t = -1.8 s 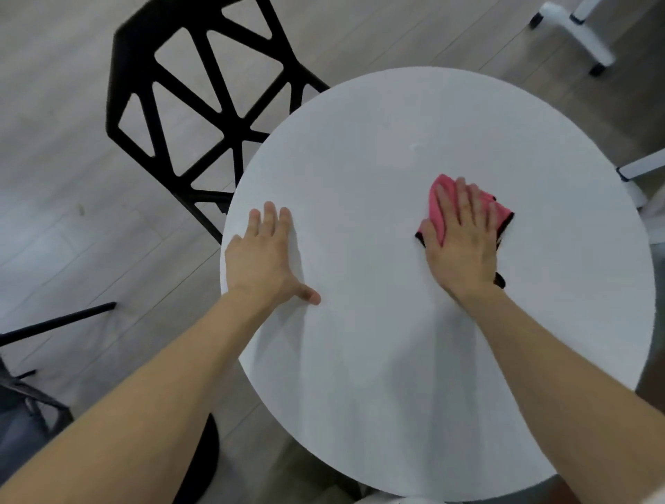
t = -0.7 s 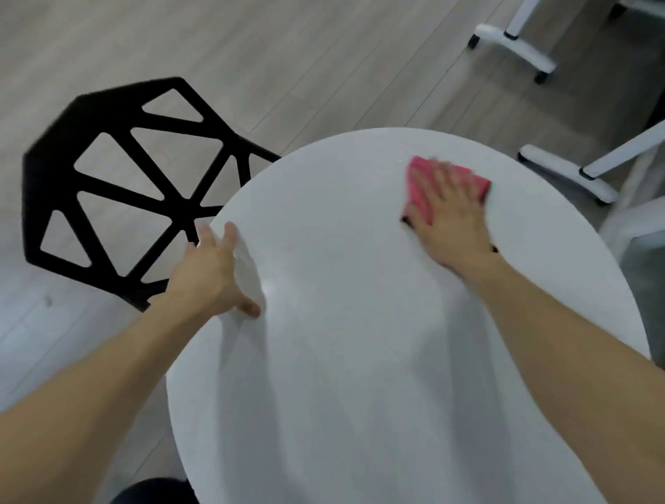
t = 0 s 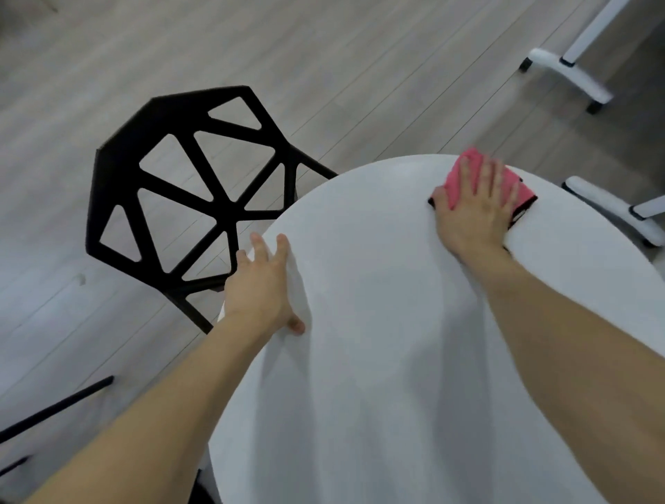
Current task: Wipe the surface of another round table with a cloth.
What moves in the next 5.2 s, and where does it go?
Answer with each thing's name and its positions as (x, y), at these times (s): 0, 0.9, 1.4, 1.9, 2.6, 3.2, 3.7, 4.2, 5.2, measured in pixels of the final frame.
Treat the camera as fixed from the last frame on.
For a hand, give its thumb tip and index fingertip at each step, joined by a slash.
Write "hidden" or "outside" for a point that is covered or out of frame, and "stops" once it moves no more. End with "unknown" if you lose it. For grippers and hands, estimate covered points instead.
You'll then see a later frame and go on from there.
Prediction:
pink cloth with black trim: (482, 190) (324, 198) (548, 224) (640, 281) (654, 328) (655, 346) (515, 205) (622, 447) (554, 268)
left hand: (305, 331)/(281, 229) (302, 335)/(281, 230) (408, 352)/(427, 243) (404, 354)/(429, 244) (403, 354)/(430, 244) (402, 354)/(429, 247) (404, 348)/(421, 238) (469, 399)/(458, 366) (456, 392)/(458, 363)
right hand: (443, 186)/(471, 158) (287, 211)/(289, 178) (507, 213)/(540, 188) (597, 270)/(626, 243) (609, 309)/(654, 295) (607, 327)/(646, 304) (478, 204)/(499, 171) (581, 468)/(587, 412) (515, 270)/(537, 228)

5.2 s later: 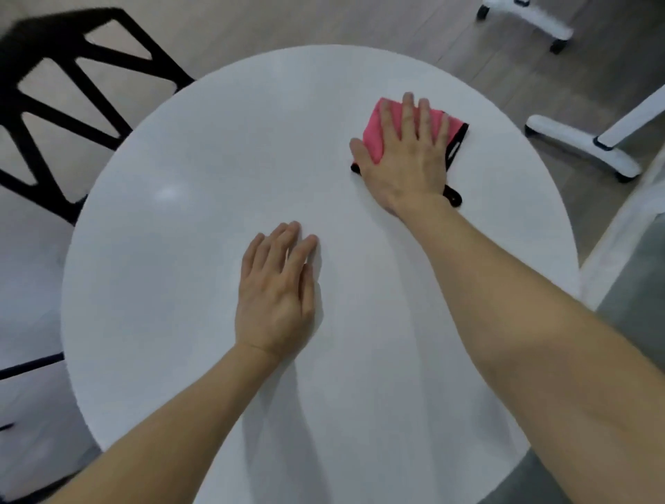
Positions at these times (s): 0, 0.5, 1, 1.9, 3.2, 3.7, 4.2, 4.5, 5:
pink cloth with black trim: (409, 137) (251, 307) (159, 268) (316, 192) (109, 337) (277, 485) (493, 301) (354, 279) (310, 338)
left hand: (301, 262)/(306, 236) (149, 294)/(158, 283) (99, 300)/(109, 275) (100, 297)/(110, 285) (76, 218)/(94, 222) (183, 282)/(205, 283) (278, 203)/(305, 200) (264, 213)/(283, 212) (169, 252)/(188, 254)
right hand: (362, 139)/(392, 100) (210, 334)/(212, 282) (128, 293)/(122, 248) (279, 204)/(293, 164) (99, 304)/(139, 296) (271, 427)/(325, 451) (458, 256)/(516, 258) (318, 256)/(366, 238) (287, 291)/(341, 301)

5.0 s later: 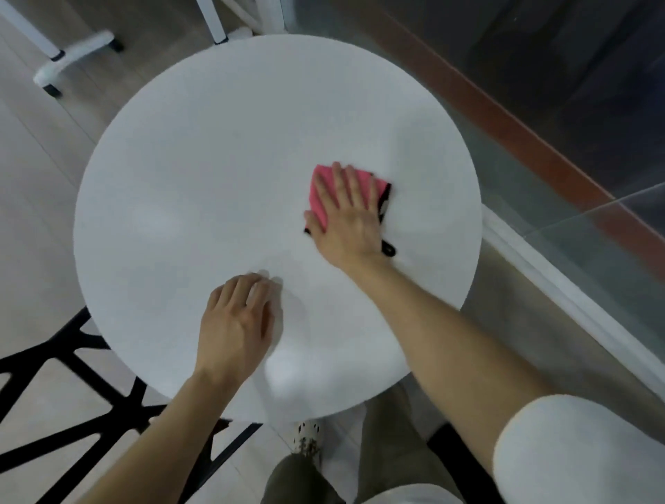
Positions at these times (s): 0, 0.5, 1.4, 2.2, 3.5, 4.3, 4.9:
pink cloth with black trim: (348, 200) (340, 352) (419, 392) outside outside outside (335, 413)
left hand: (267, 293)/(268, 290) (287, 380)/(289, 365) (357, 359)/(374, 363) outside outside outside (230, 401)/(325, 382)
right hand: (312, 211)/(324, 175) (355, 343)/(363, 315) (478, 378)/(461, 383) outside outside outside (319, 411)/(349, 404)

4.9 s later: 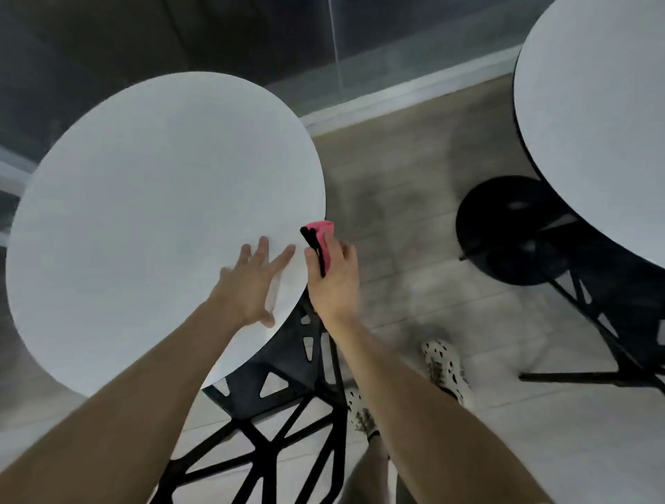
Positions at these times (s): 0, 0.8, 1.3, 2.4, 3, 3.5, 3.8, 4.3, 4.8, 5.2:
pink cloth with black trim: (320, 241) (318, 190) (320, 189) (318, 183) (305, 148) (318, 168) (308, 146) (307, 160) (300, 145) (291, 127)
left hand: (276, 324)/(292, 235) (276, 321)/(296, 236) (277, 322)/(298, 235) (273, 322)/(296, 237) (293, 277)/(295, 232) (278, 157)/(271, 141) stops
right hand: (309, 249)/(322, 230) (326, 203)/(332, 178) (327, 193)/(338, 170) (322, 194)/(323, 170) (313, 148)/(313, 129) (328, 174)/(327, 157) (307, 152)/(309, 140) (302, 145)/(314, 150) (299, 143)/(306, 127) (292, 118)/(293, 108)

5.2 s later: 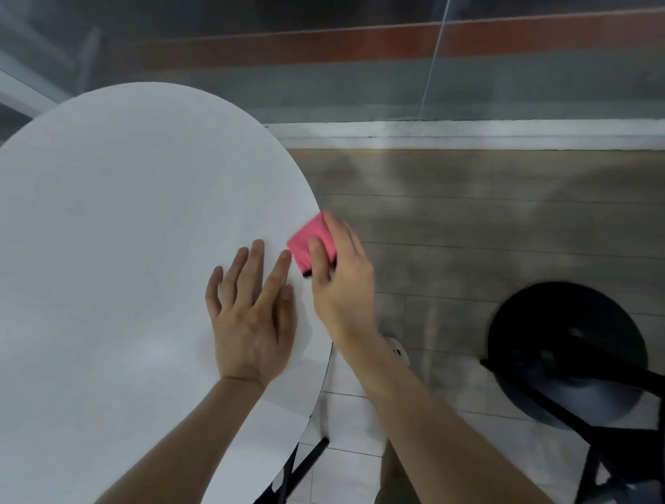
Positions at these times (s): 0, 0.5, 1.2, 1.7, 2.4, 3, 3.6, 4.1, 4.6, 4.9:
pink cloth with black trim: (313, 244) (303, 232) (241, 133) (187, 104) (102, 111) (81, 110) (32, 140) outside outside outside
left hand: (278, 285)/(279, 251) (279, 286)/(279, 251) (165, 149)/(154, 141) (142, 145)/(125, 138) (143, 142)/(123, 141) (132, 137)/(116, 137) outside outside outside outside
right hand: (317, 235)/(327, 210) (306, 226)/(315, 193) (240, 127)/(251, 95) (175, 91)/(180, 90) (96, 106)/(100, 98) (73, 105)/(76, 102) (28, 138)/(23, 142) outside outside outside

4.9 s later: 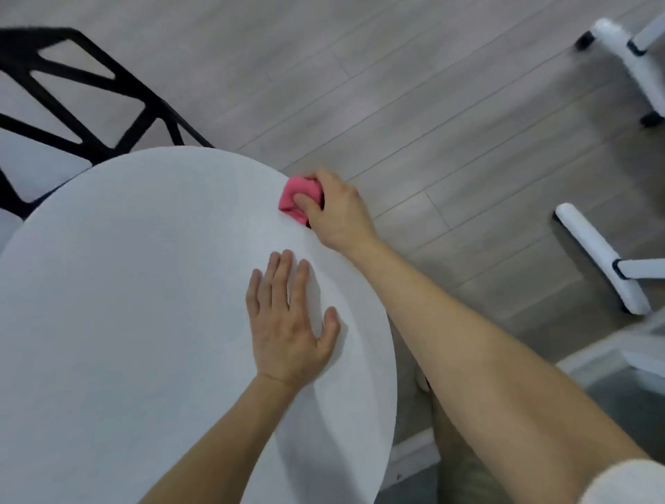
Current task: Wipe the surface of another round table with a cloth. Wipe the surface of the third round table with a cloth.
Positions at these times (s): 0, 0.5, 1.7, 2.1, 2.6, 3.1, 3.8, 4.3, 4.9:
pink cloth with black trim: (301, 200) (274, 186) (111, 173) (110, 176) (58, 204) (29, 234) (18, 248) (4, 274) outside
left hand: (327, 303)/(296, 261) (223, 217)/(194, 205) (227, 222)/(203, 216) (66, 248)/(49, 277) (74, 248)/(43, 277) (76, 245)/(51, 276) (82, 244)/(53, 277) (79, 249)/(54, 279) outside
right hand: (302, 197)/(308, 186) (273, 181)/(273, 168) (104, 169)/(98, 164) (107, 173)/(100, 170) (51, 204)/(44, 205) (26, 236)/(19, 239) (12, 250)/(7, 254) outside outside

